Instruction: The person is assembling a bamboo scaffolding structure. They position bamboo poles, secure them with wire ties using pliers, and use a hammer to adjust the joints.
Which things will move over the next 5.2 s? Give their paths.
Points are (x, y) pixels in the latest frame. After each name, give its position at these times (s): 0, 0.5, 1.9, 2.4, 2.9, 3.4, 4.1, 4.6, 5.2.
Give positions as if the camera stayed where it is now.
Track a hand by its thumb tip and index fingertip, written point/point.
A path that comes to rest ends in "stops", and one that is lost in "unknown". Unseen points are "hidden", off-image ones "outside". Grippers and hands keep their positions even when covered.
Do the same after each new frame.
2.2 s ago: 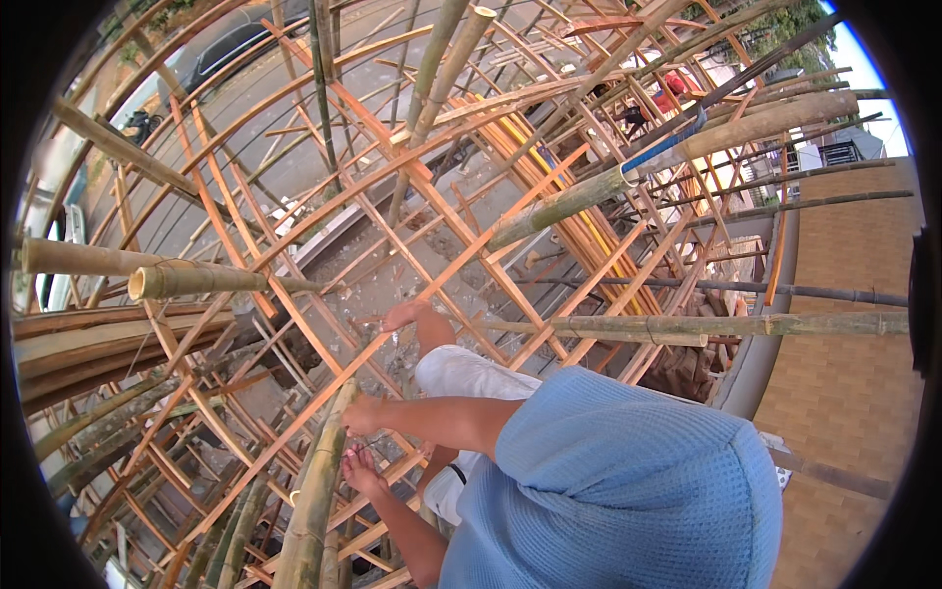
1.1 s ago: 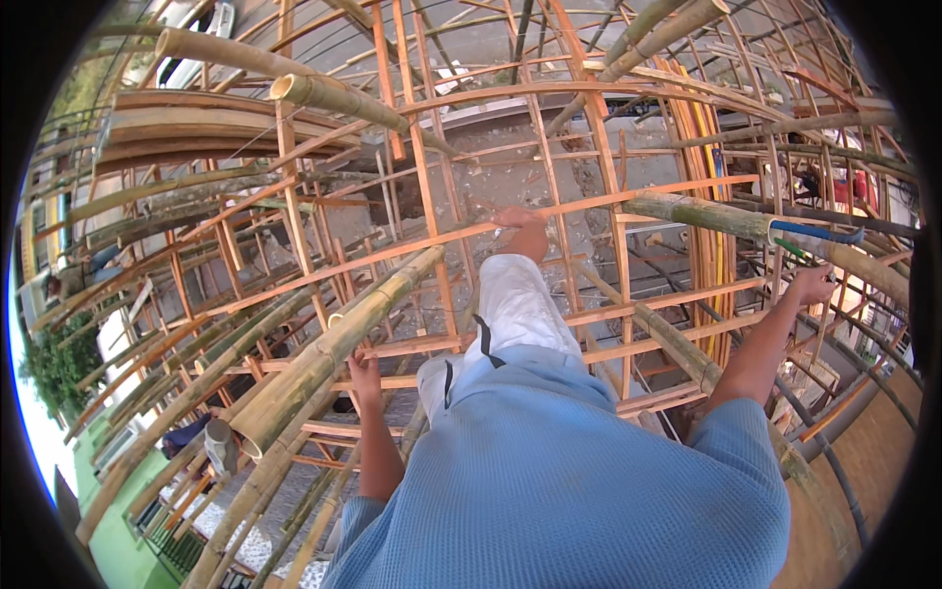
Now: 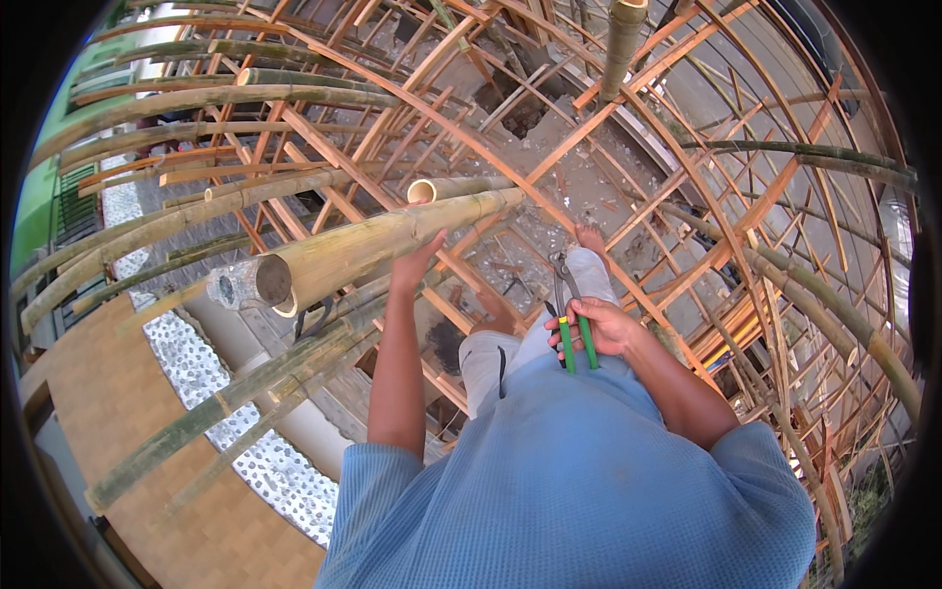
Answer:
green-handled pliers: (570, 312) (555, 282) (528, 230) (525, 244) (537, 253) (524, 261) (545, 254) (524, 262) (523, 260)
left hand: (444, 233)/(425, 204) (458, 223)/(440, 209) (518, 234)/(516, 237) (513, 239)/(513, 241) (496, 208)/(504, 195) (496, 215)/(517, 205) (517, 202)/(527, 223) (514, 224)/(522, 241) (499, 220)/(515, 230)
right hand: (575, 303)/(571, 316) (553, 295)/(540, 287) (542, 249)/(535, 229) (519, 252)/(531, 240) (533, 262)/(541, 256) (528, 278)/(530, 268) (554, 288)/(562, 248) (541, 281)/(527, 286) (542, 275)/(542, 290)

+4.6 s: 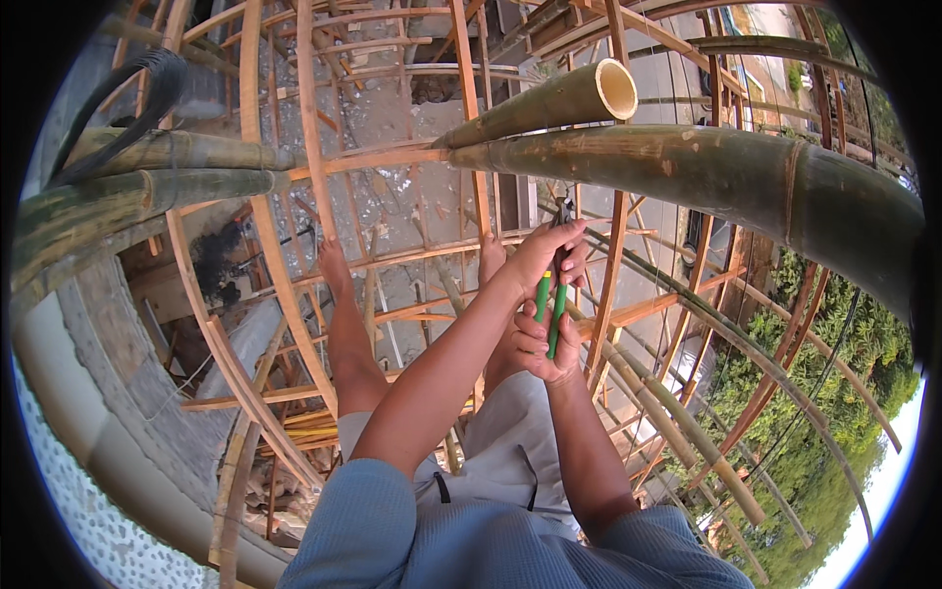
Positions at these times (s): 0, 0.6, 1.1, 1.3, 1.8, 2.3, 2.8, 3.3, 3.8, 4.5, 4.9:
green-handled pliers: (555, 275) (567, 275) (570, 271) (565, 274) (575, 267) (572, 272) (574, 261) (563, 277) (563, 271) stops
left hand: (584, 221)/(568, 246) (582, 203)/(583, 231) (594, 212)/(592, 230) (584, 203)/(587, 231) (596, 210)/(593, 227) (587, 199)/(576, 227) (597, 199)/(595, 225) (587, 213)/(579, 237) (586, 206)/(588, 229) (595, 240)/(596, 252) (594, 248)/(574, 262)
right hand: (571, 316)/(532, 308) (583, 312)/(558, 326) (545, 326)/(548, 316) (576, 335)/(560, 330) (548, 311)/(557, 302) (576, 315)/(552, 306) (560, 304)/(584, 287) (570, 331)/(551, 309) (553, 315)/(543, 311) (547, 320)/(548, 312) (546, 340)/(548, 312)

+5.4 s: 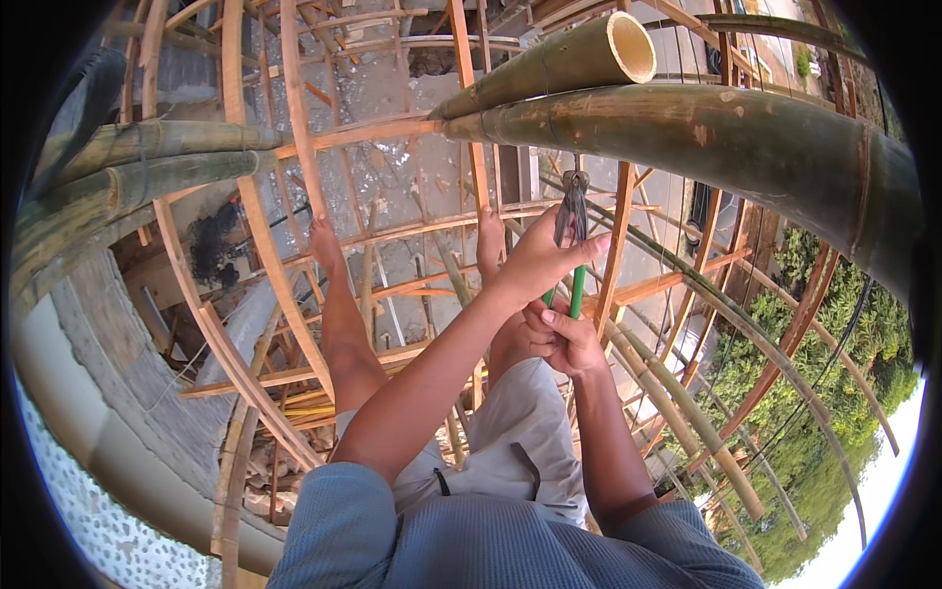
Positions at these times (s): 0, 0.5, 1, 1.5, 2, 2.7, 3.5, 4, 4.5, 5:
green-handled pliers: (570, 247) (584, 239) (563, 254) (554, 260) (557, 255) (487, 299) (642, 313) (669, 331) (565, 233) (538, 174)
left hand: (601, 233)/(585, 238) (608, 227)/(593, 245) (589, 226)/(575, 241) (595, 227)/(581, 248) (593, 217)/(579, 250) (487, 248)/(489, 266) (506, 147)/(443, 39) (832, 211)/(834, 86) unknown
right hand: (541, 311)/(532, 309) (540, 306)/(555, 285) (531, 323)/(532, 298) (527, 300)/(514, 289) (558, 306)/(523, 315) (494, 318)/(478, 306) (649, 325)/(652, 293) (671, 366)/(674, 308) (567, 262)/(557, 234) (547, 194)/(539, 169)

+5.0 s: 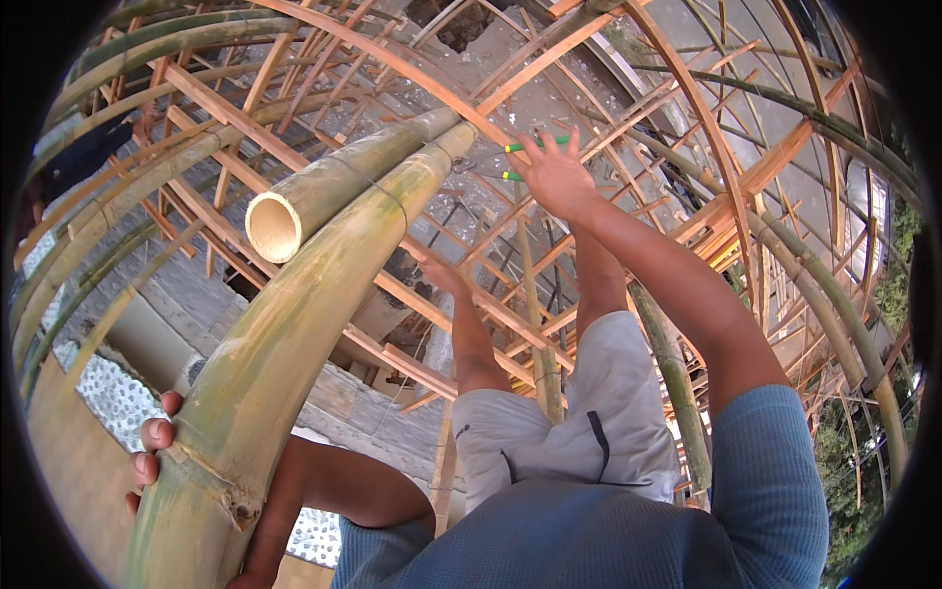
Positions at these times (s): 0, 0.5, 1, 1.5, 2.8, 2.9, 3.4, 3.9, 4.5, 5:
green-handled pliers: (515, 159) (512, 169) (508, 173) (514, 172) (513, 166) (511, 166) (510, 174) (506, 186) (595, 213) (602, 207)
left hand: outside/(121, 503) (306, 319)/(289, 283) (488, 149)/(499, 155) (481, 144)/(495, 158) (490, 146)/(494, 149) (490, 147)/(494, 149) (478, 138)/(496, 161) (488, 147)/(490, 173) (431, 230)/(378, 241) (343, 252)/(257, 284)
right hand: (536, 172)/(515, 152) (536, 186)/(534, 159) (526, 190)/(529, 165) (535, 182)/(533, 158) (546, 178)/(551, 174) (542, 176)/(546, 168) (542, 182)/(547, 170) (536, 201)/(543, 187) (608, 233)/(599, 214) (620, 220)/(616, 207)

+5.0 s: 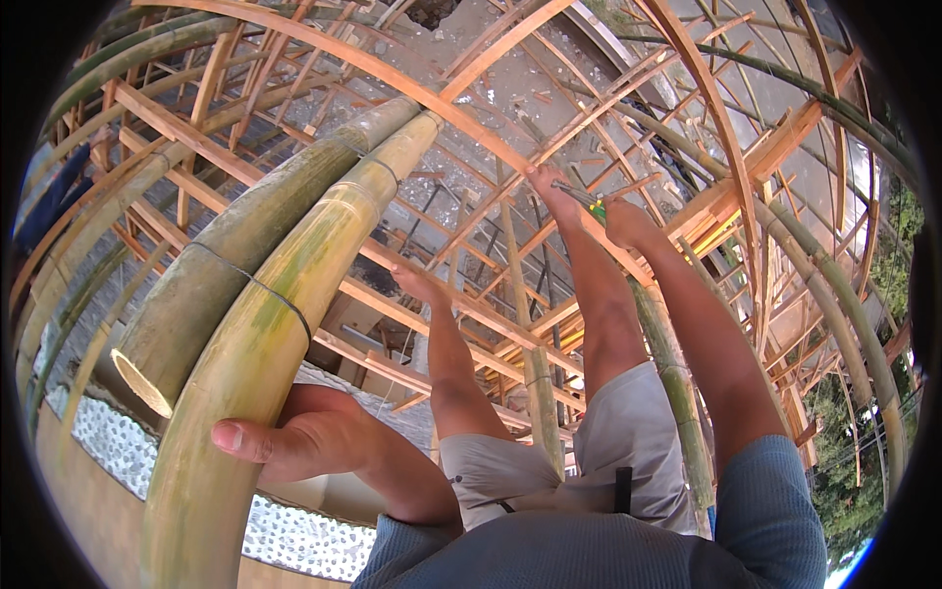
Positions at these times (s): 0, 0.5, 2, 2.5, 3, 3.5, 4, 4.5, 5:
green-handled pliers: (592, 205) (487, 110) (492, 124) (491, 123) (488, 131) (488, 112) (497, 141) (484, 222) (474, 203)
left hand: (215, 430)/(164, 429) (229, 390)/(194, 393) (358, 269)/(358, 265) (470, 113)/(470, 117) (472, 118)/(482, 119) (454, 101)/(475, 101) (482, 110)/(492, 120) (446, 214)/(468, 195) (430, 194)/(456, 181)
right hand: (615, 220)/(608, 203) (505, 112)/(488, 98) (498, 133)/(497, 118) (495, 130)/(493, 115) (513, 150)/(520, 151) (525, 107)/(519, 97) (525, 154)/(511, 148) (541, 251)/(494, 237) (530, 228)/(484, 221)

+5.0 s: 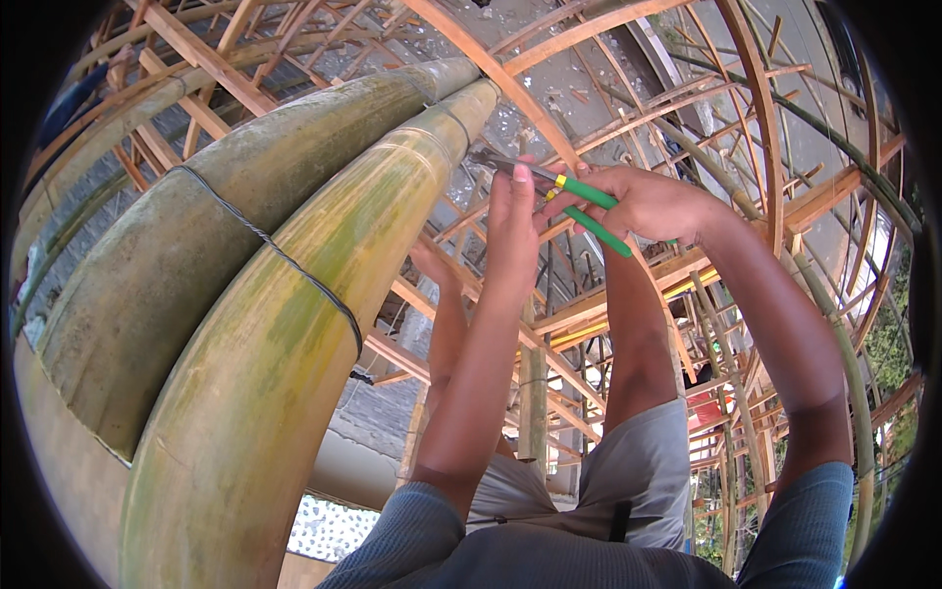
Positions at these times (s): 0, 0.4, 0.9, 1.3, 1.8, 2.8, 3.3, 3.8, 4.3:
green-handled pliers: (553, 190) (556, 182) (555, 201) (562, 198) (551, 179) (551, 205) (564, 186) (566, 209) (564, 357)
left hand: (510, 166)/(533, 159) (497, 154)/(527, 149) (544, 157)/(534, 169) (543, 161)/(539, 162) (508, 122)/(541, 156) (512, 136)/(521, 187) (497, 147)/(521, 190) (537, 152)/(556, 153) (501, 338)/(511, 334)
right hand: (613, 235)/(558, 212) (618, 219)/(560, 203) (588, 237)/(556, 229) (589, 239)/(570, 228) (574, 217)/(594, 181) (585, 257)/(583, 257) (600, 231)/(606, 229) (594, 264)/(558, 259) (568, 405)/(554, 381)

